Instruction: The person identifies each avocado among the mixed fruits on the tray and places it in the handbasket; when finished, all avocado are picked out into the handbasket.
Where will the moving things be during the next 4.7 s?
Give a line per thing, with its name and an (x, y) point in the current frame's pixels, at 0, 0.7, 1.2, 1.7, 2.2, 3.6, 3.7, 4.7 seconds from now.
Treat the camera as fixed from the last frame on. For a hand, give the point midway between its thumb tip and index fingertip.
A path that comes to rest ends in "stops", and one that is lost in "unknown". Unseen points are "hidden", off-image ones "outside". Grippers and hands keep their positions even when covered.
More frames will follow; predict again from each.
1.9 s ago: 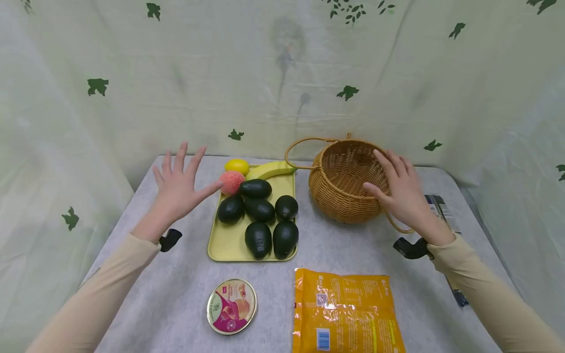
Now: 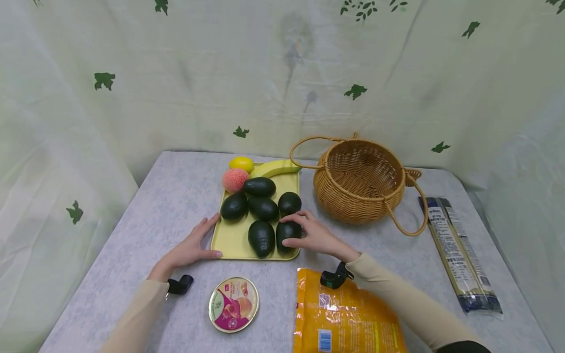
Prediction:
dark green avocado: (289, 236) (287, 241) (287, 241) (301, 226) (340, 174) (348, 164) (347, 164) (366, 184)
right hand: (274, 232) (272, 240) (274, 236) (293, 218) (335, 167) (337, 157) stops

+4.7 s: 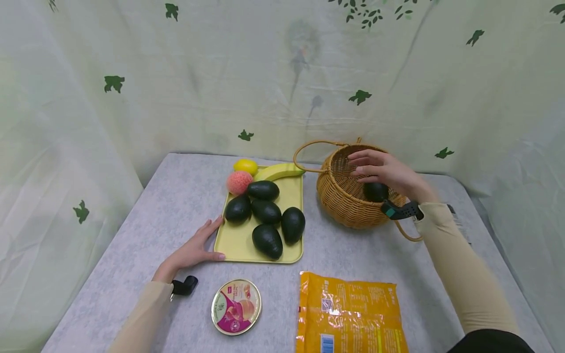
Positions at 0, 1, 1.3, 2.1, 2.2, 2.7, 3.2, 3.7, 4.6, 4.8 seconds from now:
dark green avocado: (293, 225) (293, 225) (293, 226) (298, 224) (301, 221) (331, 200) (372, 180) (386, 176) (371, 188) (378, 188)
right hand: (344, 164) (288, 214) (281, 220) (281, 219) (285, 217) (319, 197) (361, 170) (373, 168) (358, 178) (360, 170)

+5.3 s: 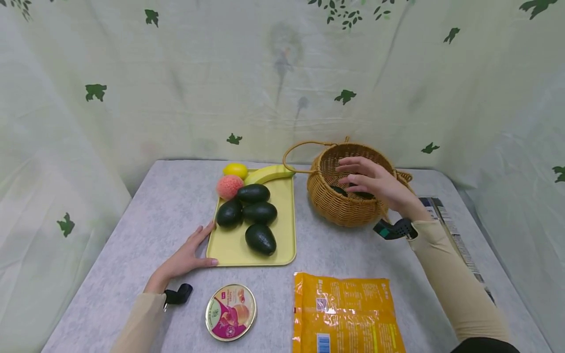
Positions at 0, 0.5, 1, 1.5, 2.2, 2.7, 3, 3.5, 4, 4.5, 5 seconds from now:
dark green avocado: (260, 239) (260, 239) (260, 239) (261, 240) (266, 235) (297, 222) (315, 208) (348, 184) (361, 178) (361, 181) (364, 186)
right hand: (334, 171) (291, 207) (263, 225) (245, 238) (254, 238) (286, 221) (307, 204) (342, 178) (351, 170) (350, 176) (350, 175)

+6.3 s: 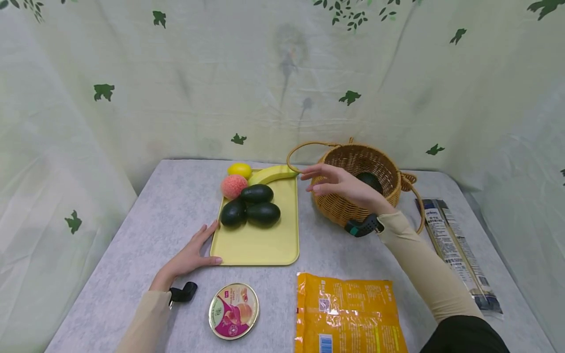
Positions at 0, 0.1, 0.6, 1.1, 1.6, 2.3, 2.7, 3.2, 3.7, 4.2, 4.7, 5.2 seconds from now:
dark green avocado: (263, 213) (263, 213) (263, 213) (263, 214) (262, 217) (274, 214) (280, 206) (307, 176) (350, 161) (370, 162) (361, 167) (351, 170)
right hand: (300, 181) (292, 185) (268, 197) (255, 215) (254, 226) (261, 215) (270, 202) (301, 172) (342, 154) (362, 154) (351, 159) (339, 163)

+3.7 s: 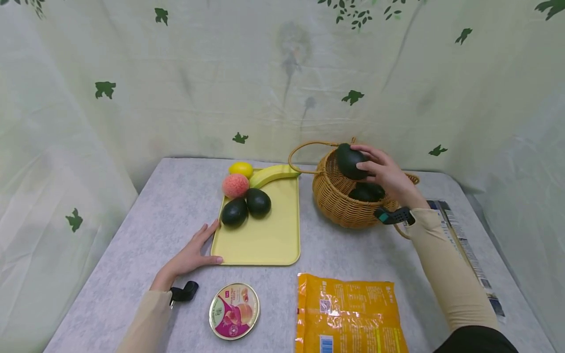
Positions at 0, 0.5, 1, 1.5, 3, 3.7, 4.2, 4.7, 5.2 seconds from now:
dark green avocado: (353, 162) (373, 162) (364, 167) (354, 170) (342, 182) stops
dark green avocado: (258, 202) (258, 202) (258, 202) (258, 202) (258, 202) (258, 203) (259, 202) (268, 186) (303, 167)
right hand: (345, 155) (365, 154) (353, 159) (342, 163) (265, 176) (244, 199) (244, 202) (254, 185) (294, 163)

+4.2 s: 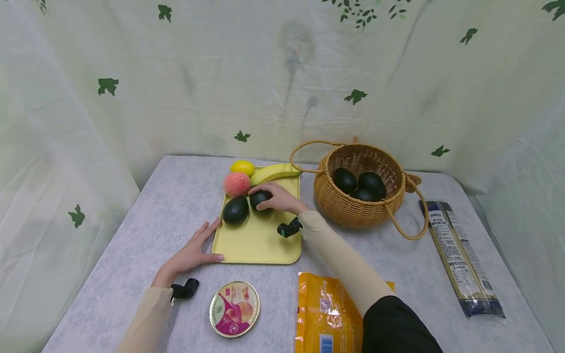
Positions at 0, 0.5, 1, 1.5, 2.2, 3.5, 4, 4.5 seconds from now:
dark green avocado: (261, 201) (270, 185) (306, 167) (346, 161) (364, 166) hidden (352, 169) (352, 169)
right hand: (245, 200) (256, 184) (296, 162) (337, 153) (354, 156) (321, 157) (266, 184) (235, 203)

